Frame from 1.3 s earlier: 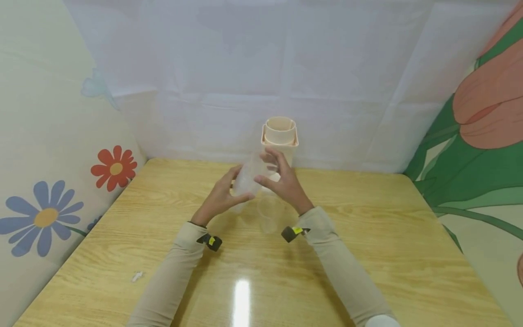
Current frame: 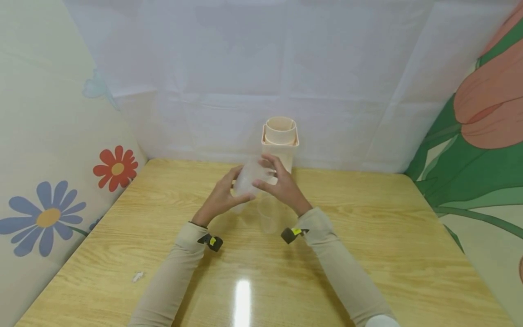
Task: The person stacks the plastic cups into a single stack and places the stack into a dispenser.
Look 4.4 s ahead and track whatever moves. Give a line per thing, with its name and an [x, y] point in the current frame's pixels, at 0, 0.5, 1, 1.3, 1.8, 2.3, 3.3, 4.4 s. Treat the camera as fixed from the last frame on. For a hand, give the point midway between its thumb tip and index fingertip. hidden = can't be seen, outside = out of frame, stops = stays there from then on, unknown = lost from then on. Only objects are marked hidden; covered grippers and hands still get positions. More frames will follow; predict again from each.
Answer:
right hand: [261, 169] [260, 171] [261, 174] [261, 174] [266, 171] [274, 173] [287, 179] [291, 189]

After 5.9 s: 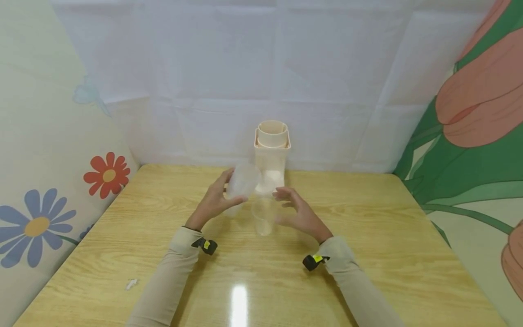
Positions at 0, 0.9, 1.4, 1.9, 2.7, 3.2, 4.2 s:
clear plastic cup: [264, 217] [264, 217] [264, 216] [267, 213] [271, 210] [278, 203] [289, 193]
right hand: [278, 204] [268, 211] [266, 211] [269, 209] [274, 205] [281, 198] [289, 189]

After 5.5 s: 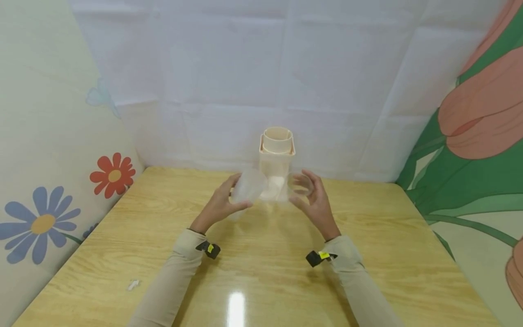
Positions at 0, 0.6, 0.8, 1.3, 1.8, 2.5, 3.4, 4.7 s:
clear plastic cup: [298, 189] [301, 185] [301, 183] [303, 180] [302, 177] [301, 173] [291, 166] [271, 166]
right hand: [300, 186] [302, 182] [303, 181] [303, 177] [303, 174] [304, 169] [294, 161] [276, 163]

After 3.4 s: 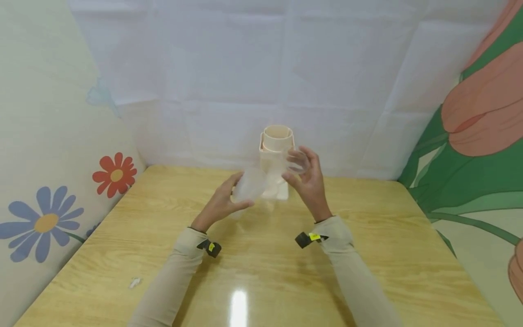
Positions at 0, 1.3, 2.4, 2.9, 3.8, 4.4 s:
clear plastic cup: [290, 165] [270, 166] [263, 168] [261, 171] [256, 177] [258, 181]
right hand: [293, 160] [275, 162] [268, 166] [265, 168] [262, 174] [265, 178]

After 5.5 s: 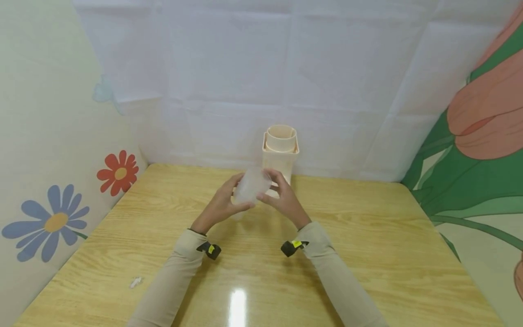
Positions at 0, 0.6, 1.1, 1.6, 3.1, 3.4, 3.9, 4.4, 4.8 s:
right hand: [264, 183] [269, 178] [275, 176] [283, 174] [289, 178] [287, 181] [283, 184] [278, 186] [276, 187]

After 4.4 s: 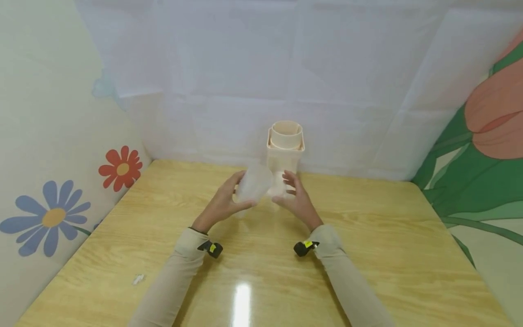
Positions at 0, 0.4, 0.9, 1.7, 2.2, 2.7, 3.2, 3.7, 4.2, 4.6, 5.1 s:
clear plastic cup: [277, 190] [277, 190] [277, 190] [277, 190] [278, 188] [282, 186] [286, 184] [289, 182] [294, 179] [299, 175] [304, 170]
right hand: [282, 185] [280, 186] [279, 187] [276, 187] [278, 185] [284, 183] [290, 180] [293, 178] [297, 173] [303, 170] [309, 165]

